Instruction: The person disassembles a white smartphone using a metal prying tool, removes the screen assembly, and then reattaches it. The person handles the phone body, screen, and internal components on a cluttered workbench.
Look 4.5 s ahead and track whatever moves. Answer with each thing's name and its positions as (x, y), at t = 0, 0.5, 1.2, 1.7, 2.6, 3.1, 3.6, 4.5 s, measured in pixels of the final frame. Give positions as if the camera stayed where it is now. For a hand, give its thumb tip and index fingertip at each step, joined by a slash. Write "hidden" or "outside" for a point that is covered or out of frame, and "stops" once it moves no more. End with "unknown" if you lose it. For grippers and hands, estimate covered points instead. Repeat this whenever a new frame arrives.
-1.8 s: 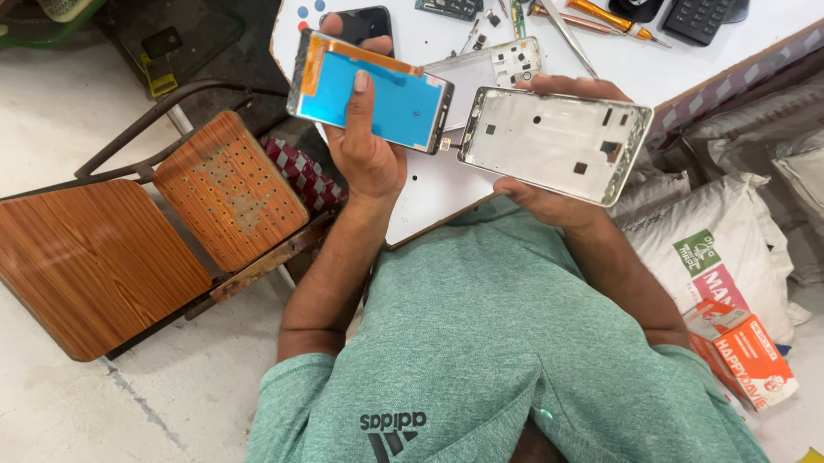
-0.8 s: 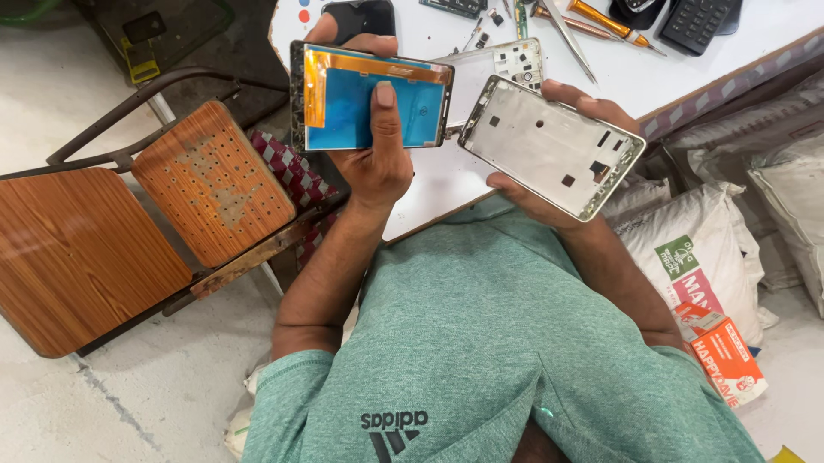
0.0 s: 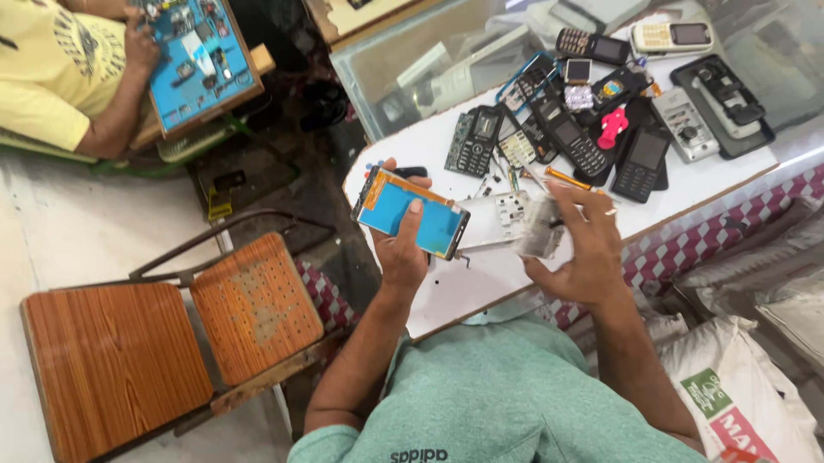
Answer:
phone screen assembly with blue backing: (411, 213) (413, 218) (435, 216) (461, 225) (459, 222) (464, 223) (469, 218) (465, 236)
white smartphone body frame: (541, 228) (497, 221) (515, 212) stops
left hand: (415, 203)/(390, 164) (412, 207)/(392, 168) (445, 212)/(413, 166) (466, 215)/(441, 169) (467, 205)/(448, 158) (473, 205)/(453, 158) (484, 208)/(451, 156) (479, 228)/(467, 168)
right hand: (528, 255)/(555, 187) (493, 252)/(502, 193) (495, 264)/(496, 257) (502, 280)/(505, 275) (497, 288)/(506, 284) (505, 288)/(505, 289) (492, 294)/(506, 282) (672, 347)/(744, 298)

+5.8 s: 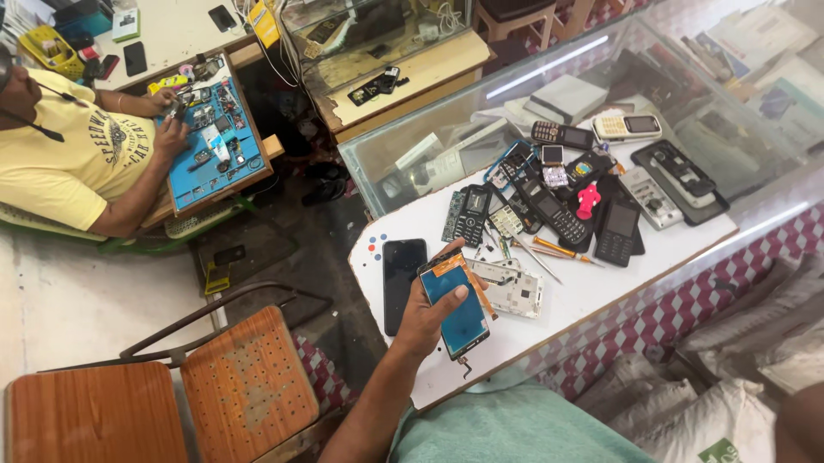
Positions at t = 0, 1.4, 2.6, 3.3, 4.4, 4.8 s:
phone screen assembly with blue backing: (456, 305) (468, 309) (448, 281) (502, 248) (504, 273) (524, 280)
left hand: (466, 289)/(461, 242) (445, 261)/(495, 266) (405, 247)/(459, 233) (449, 264)/(457, 248) (471, 279)/(473, 256) (440, 261)/(469, 249)
right hand: (594, 288)/(654, 244) (503, 252)/(503, 253) (492, 296)/(512, 285) (552, 257)/(550, 256) (545, 264)/(552, 259) (564, 273)/(572, 272)

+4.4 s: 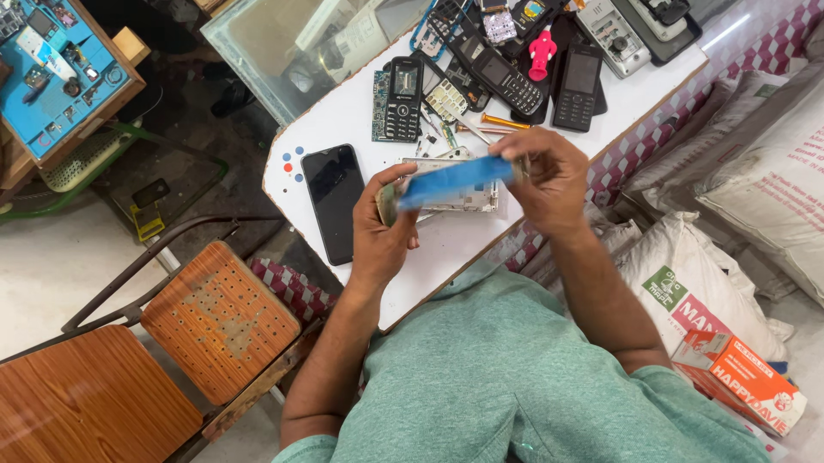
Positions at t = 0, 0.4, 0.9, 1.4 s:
phone screen assembly with blue backing: (456, 181) (479, 186) (451, 162) (449, 172)
left hand: (419, 196)/(417, 167) (377, 183)/(410, 159) (417, 194)/(397, 152) (412, 193)/(410, 156)
right hand: (502, 162)/(510, 154) (525, 169)/(534, 166) (517, 171)/(522, 132) (485, 206)/(499, 160)

